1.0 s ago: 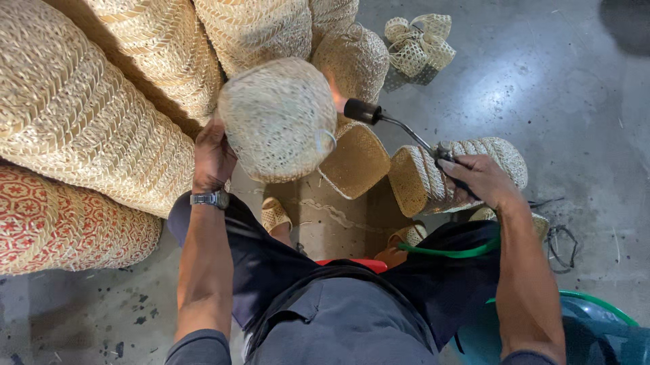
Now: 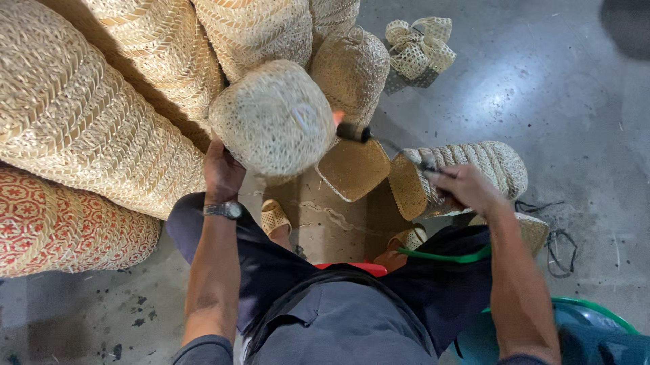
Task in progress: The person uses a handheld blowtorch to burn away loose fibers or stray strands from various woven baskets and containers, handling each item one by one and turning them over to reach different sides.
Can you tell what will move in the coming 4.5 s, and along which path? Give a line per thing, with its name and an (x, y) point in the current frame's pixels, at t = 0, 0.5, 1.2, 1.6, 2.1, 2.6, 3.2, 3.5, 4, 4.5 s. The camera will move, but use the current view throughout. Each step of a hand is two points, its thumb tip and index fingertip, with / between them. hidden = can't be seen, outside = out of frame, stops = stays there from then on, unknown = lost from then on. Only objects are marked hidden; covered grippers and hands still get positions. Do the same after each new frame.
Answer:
handheld gas blowtorch: (396, 150) (367, 147) (503, 70) (475, 67) (467, 65) (469, 62) (467, 66) (470, 66) (464, 70) (404, 116)
woven straw basket with loop: (272, 119) (311, 142) (373, 26) (353, 41) (368, 39) (360, 44) stops
square woven straw basket: (353, 168) (353, 168) (353, 168) (353, 168) (353, 168) (353, 168) (350, 159) (345, 158) (331, 167) (352, 180)
square woven straw basket: hidden hidden hidden hidden hidden hidden hidden hidden (347, 175) (379, 167)
left hand: (217, 135)/(230, 124) (272, 142)/(280, 141) (319, 59)/(321, 45) (304, 64)/(313, 70) (363, 68)/(339, 35) (342, 118)/(311, 102) (332, 160)/(332, 165) (325, 144)/(327, 147) (330, 170)/(328, 180) (364, 176)/(373, 177)
right hand: (430, 178)/(439, 196) (417, 179)/(416, 182) (491, 112)/(480, 127) (470, 108)/(461, 119) (464, 104)/(456, 118) (465, 100)/(457, 114) (461, 105)/(454, 119) (463, 105)/(455, 118) (459, 111)/(456, 123) (375, 173)/(390, 166)

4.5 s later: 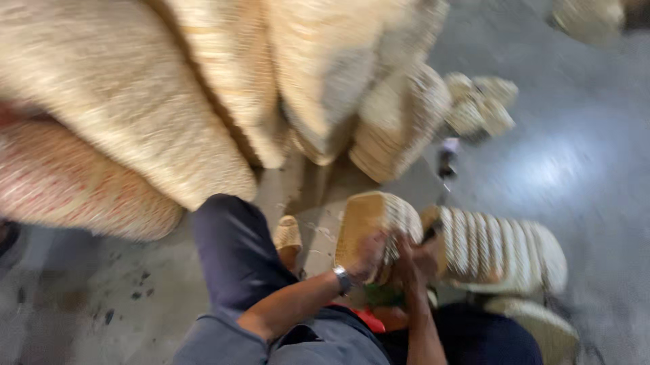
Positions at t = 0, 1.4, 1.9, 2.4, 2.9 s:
handheld gas blowtorch: (445, 195) (498, 218) (490, 214) (394, 206) (369, 191)
square woven straw basket: (374, 235) (413, 227) (408, 229) (356, 161) (356, 166)
square woven straw basket: (404, 231) (387, 277) stops
left hand: (387, 234)/(395, 237) (405, 282)/(411, 266) (364, 244)/(367, 249) (327, 199)/(329, 177) (323, 204)/(321, 177)
right hand: (399, 238)/(415, 236) (441, 229)/(437, 233) (441, 225)/(436, 229) (406, 257)/(411, 248) (386, 241)/(390, 232)

